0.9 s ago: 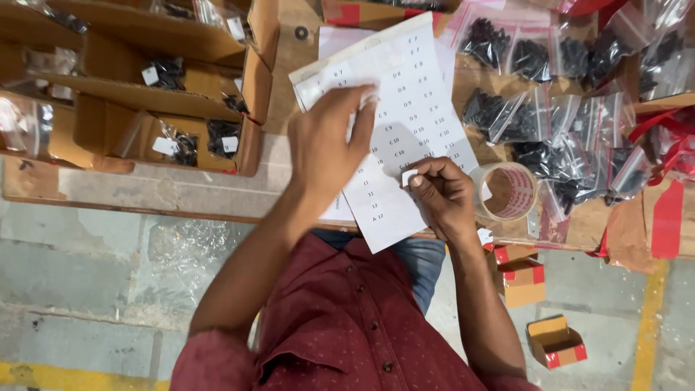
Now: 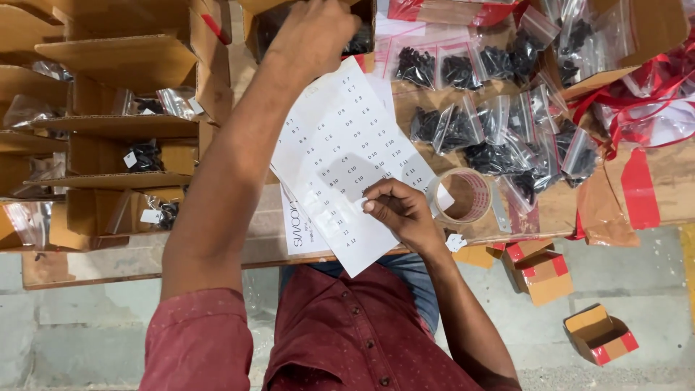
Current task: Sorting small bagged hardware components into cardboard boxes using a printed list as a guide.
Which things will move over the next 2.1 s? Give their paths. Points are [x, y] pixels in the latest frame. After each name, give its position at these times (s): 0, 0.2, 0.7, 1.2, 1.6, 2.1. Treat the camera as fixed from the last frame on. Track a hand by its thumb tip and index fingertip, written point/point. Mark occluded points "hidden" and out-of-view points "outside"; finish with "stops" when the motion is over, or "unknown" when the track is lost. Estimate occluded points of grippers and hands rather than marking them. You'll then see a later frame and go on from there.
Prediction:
small white label sticker: [362, 204] [360, 203] [391, 178] [364, 149] hidden hidden
small clear zip bag of black parts: hidden hidden [354, 95] [353, 156] [350, 171] [336, 170]
left hand: [329, 40]/[344, 32] [333, 28]/[339, 21] [336, 88]/[343, 87] [334, 156]/[344, 153] [328, 169]/[340, 168] [313, 170]/[324, 170]
right hand: [367, 208]/[366, 201] [366, 207]/[365, 200] [393, 185]/[390, 180] [367, 160]/[374, 156] [345, 173]/[356, 153] [337, 170]/[337, 162]

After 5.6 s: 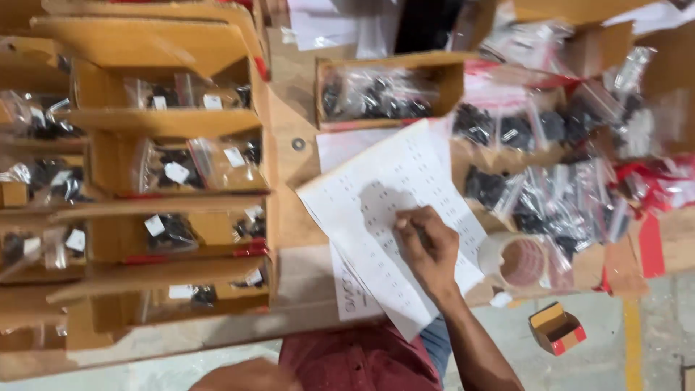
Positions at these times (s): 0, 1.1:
right hand: [404, 227]/[403, 222] [593, 321]/[615, 302]

